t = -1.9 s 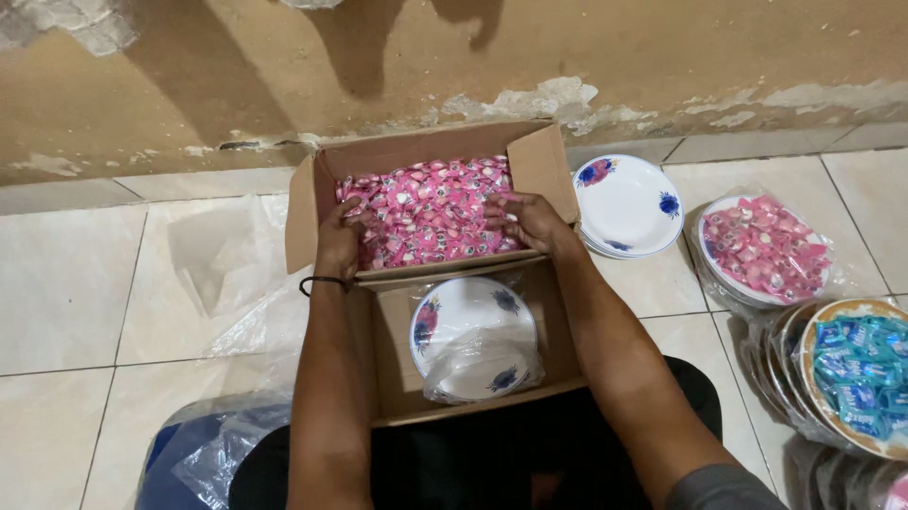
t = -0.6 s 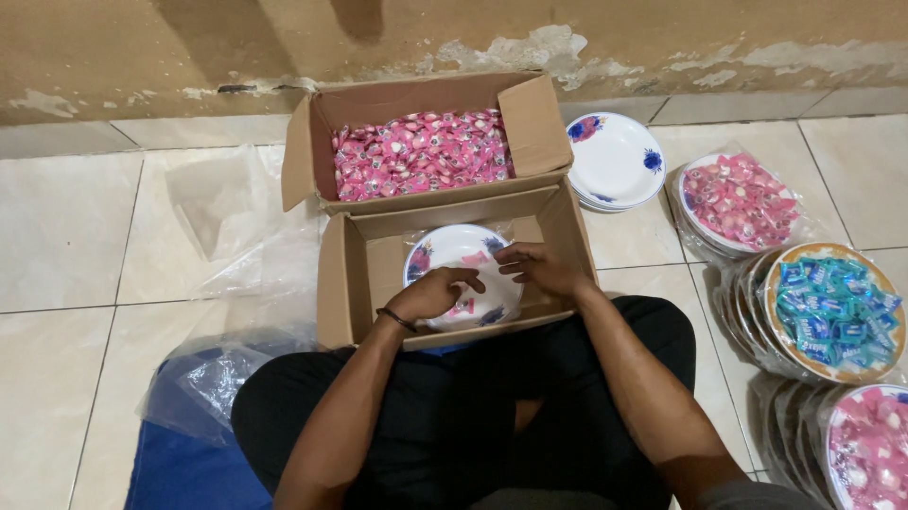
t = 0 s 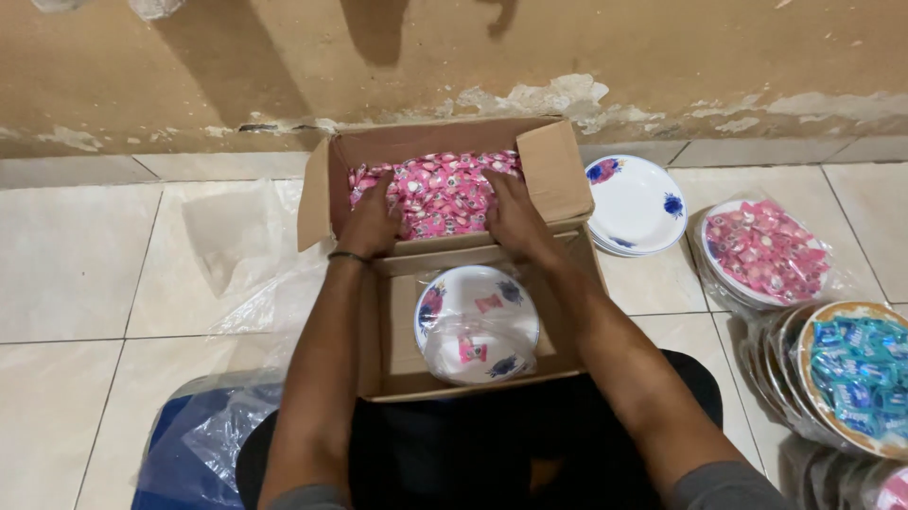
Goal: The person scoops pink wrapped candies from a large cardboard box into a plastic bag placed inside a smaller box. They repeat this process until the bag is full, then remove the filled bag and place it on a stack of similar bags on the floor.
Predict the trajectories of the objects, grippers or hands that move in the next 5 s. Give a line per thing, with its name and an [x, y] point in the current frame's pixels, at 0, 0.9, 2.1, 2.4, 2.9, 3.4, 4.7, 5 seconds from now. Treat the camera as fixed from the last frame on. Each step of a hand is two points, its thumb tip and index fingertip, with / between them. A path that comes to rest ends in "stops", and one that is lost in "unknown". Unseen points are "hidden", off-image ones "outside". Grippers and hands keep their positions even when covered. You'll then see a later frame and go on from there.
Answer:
handful of pink candies: hidden hidden [390, 205] [392, 205] [448, 271] [472, 340] hidden hidden
left hand: [399, 210]/[393, 175] [404, 211]/[409, 187] [397, 215]/[396, 190] [401, 216]/[398, 190] [441, 286]/[448, 250] [470, 343]/[491, 329] [412, 245]/[428, 234] [399, 219]/[410, 196]
right hand: [490, 208]/[479, 171] [487, 214]/[480, 213] [504, 192]/[495, 178] [473, 343]/[454, 341] [526, 289]/[510, 280] [529, 296]/[513, 289] [474, 238]/[472, 230] [479, 210]/[487, 211]

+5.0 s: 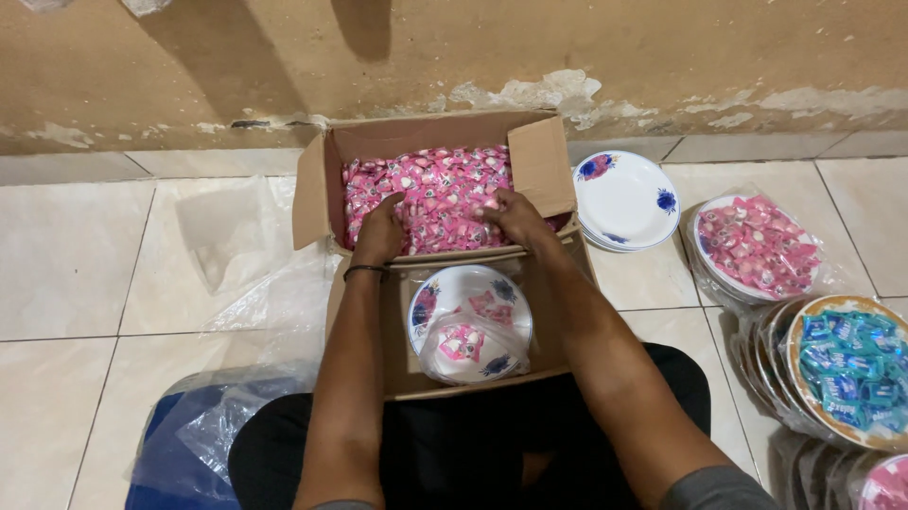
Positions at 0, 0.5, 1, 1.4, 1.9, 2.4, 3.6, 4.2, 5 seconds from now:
handful of pink candies: hidden [394, 208] [404, 218] [405, 210] [477, 335] hidden hidden hidden hidden
left hand: [396, 220]/[406, 197] [397, 226]/[401, 190] [404, 220]/[416, 208] [399, 218]/[412, 189] [473, 331]/[504, 321] [412, 203]/[410, 185] [397, 213]/[396, 183] [392, 216]/[392, 188] [398, 212]/[399, 190]
right hand: [476, 211]/[484, 211] [496, 190]/[489, 193] [478, 355]/[456, 330] [529, 274]/[516, 270] [530, 279]/[519, 273] [481, 203]/[472, 180] [492, 208]/[481, 185] [501, 200]/[485, 173] [476, 351]/[450, 335]

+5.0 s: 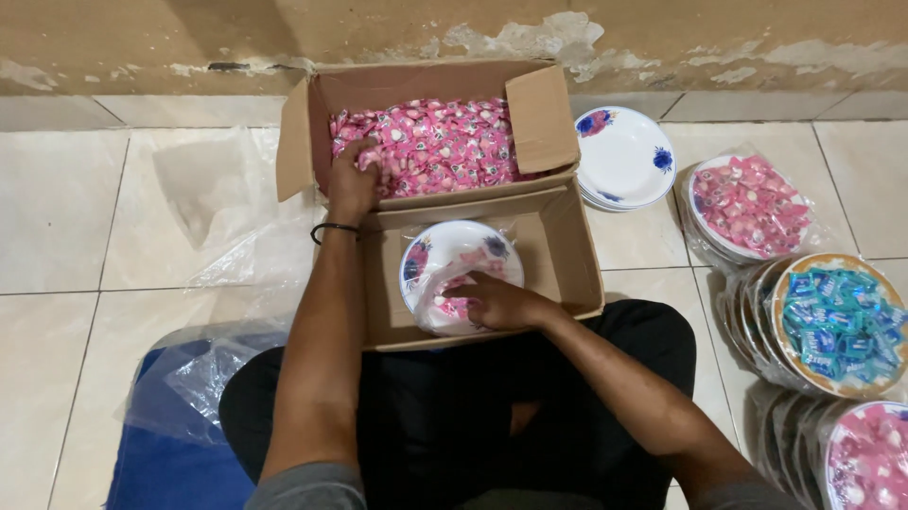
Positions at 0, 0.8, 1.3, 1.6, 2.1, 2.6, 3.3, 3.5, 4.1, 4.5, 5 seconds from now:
handful of pink candies: hidden hidden hidden hidden [480, 169] [500, 160] [487, 256] [486, 266] hidden hidden hidden
left hand: [385, 168]/[387, 144] [458, 278]/[473, 249] [411, 169]/[399, 136] [420, 197]/[405, 164] [403, 175]/[416, 166] [383, 187]/[396, 172] [399, 176]/[405, 173] [392, 179]/[395, 176] [403, 186]/[411, 176] [394, 160]/[398, 140] [441, 298]/[458, 284]
right hand: [465, 310]/[439, 294] [530, 240]/[511, 232] [473, 168]/[472, 128] [448, 203]/[475, 155] [467, 169]/[465, 161] [495, 163]/[488, 142] [495, 258]/[476, 244] [500, 267]/[481, 255] [506, 267]/[486, 255] [506, 265]/[487, 256] [495, 277]/[472, 271]

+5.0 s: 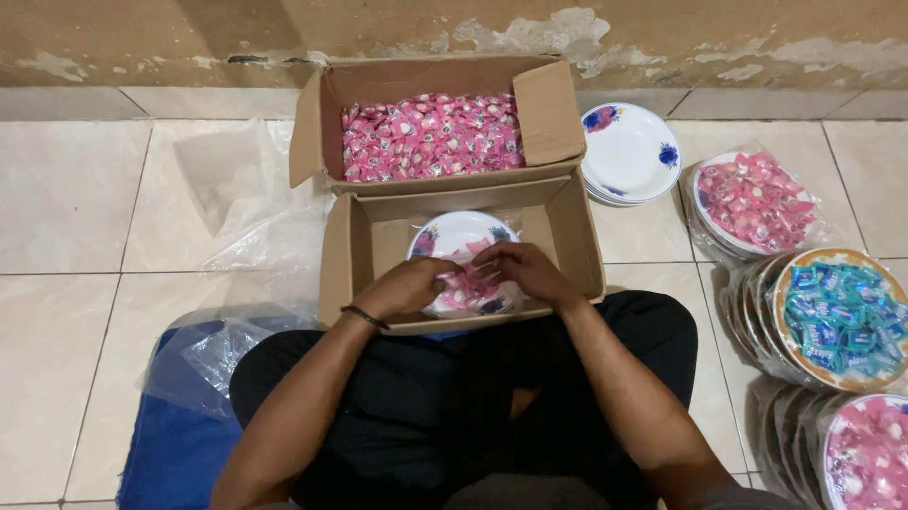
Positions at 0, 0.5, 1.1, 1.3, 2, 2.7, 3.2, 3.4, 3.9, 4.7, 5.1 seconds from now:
handful of pink candies: hidden hidden hidden hidden [383, 145] [391, 216] [421, 268] hidden hidden hidden hidden
left hand: [444, 283]/[462, 271] [425, 205]/[444, 191] [406, 185]/[393, 161] [400, 193]/[399, 181] [379, 146]/[386, 132] [389, 200]/[400, 189] [429, 260]/[442, 242] [455, 280]/[472, 269] [406, 161]/[422, 142] [392, 188]/[401, 183] [388, 160]/[394, 148]
right hand: [498, 264]/[475, 258] [523, 209]/[510, 199] [479, 178]/[489, 136] [478, 183]/[480, 172] [486, 142]/[490, 150] [486, 184]/[486, 195] [458, 264]/[460, 258] [492, 240]/[478, 248] [504, 145]/[496, 139] [475, 178]/[473, 178] [483, 138]/[477, 129]

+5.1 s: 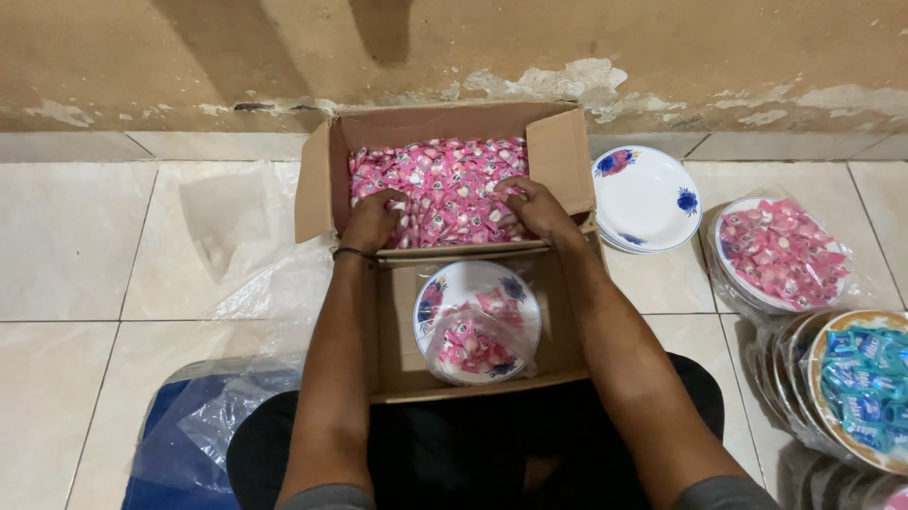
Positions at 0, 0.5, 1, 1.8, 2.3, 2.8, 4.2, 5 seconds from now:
handful of pink candies: [396, 207] [388, 198] [397, 204] [473, 336] hidden hidden hidden hidden
handful of pink candies: hidden hidden hidden hidden hidden hidden [390, 197] [462, 329]
left hand: [400, 215]/[407, 203] [393, 205]/[403, 186] [402, 210]/[410, 192] [470, 337]/[491, 329] [421, 206]/[435, 184] [413, 246]/[408, 211] [399, 208]/[394, 182] [457, 343]/[478, 322]
right hand: [501, 196]/[494, 185] [502, 193]/[500, 193] [509, 189]/[507, 176] [534, 314]/[509, 301] [530, 217]/[512, 207] [482, 232]/[495, 211] [509, 205]/[501, 185] [501, 337]/[480, 333]

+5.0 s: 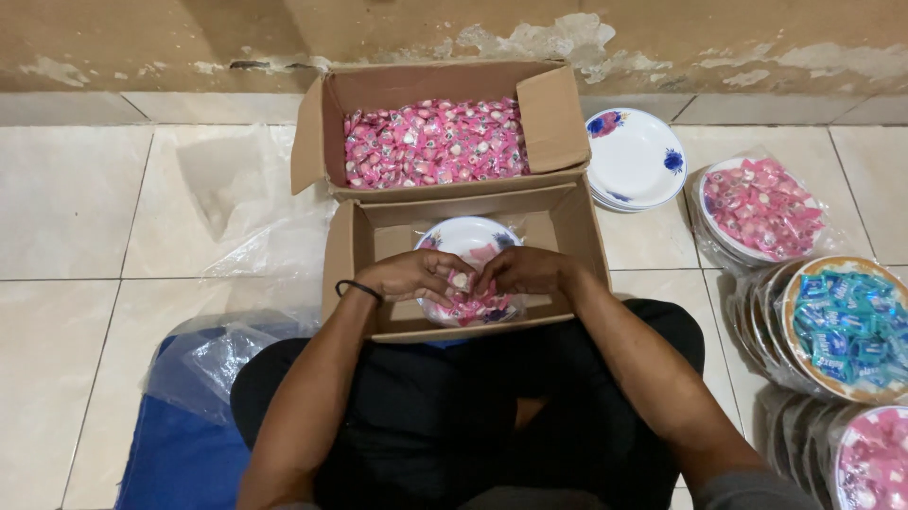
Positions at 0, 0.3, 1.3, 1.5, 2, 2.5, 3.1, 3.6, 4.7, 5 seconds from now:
handful of pink candies: hidden hidden hidden hidden [495, 167] [505, 170] [486, 266] hidden hidden hidden
left hand: [452, 293]/[472, 274] [463, 307]/[478, 287] [423, 178]/[408, 151] [440, 201]/[421, 161] [414, 186]/[426, 168] [406, 156]/[404, 126] [455, 290]/[469, 284] [452, 300]/[461, 294] [419, 141]/[423, 131] [435, 193]/[429, 165]
right hand: [494, 289]/[474, 284] [497, 289]/[474, 268] [472, 178]/[495, 112] [473, 200]/[490, 152] [494, 177]/[489, 171] [494, 164]/[489, 151] [492, 276]/[469, 254] [507, 302]/[499, 296] [481, 152]/[477, 137] [481, 187]/[480, 177]

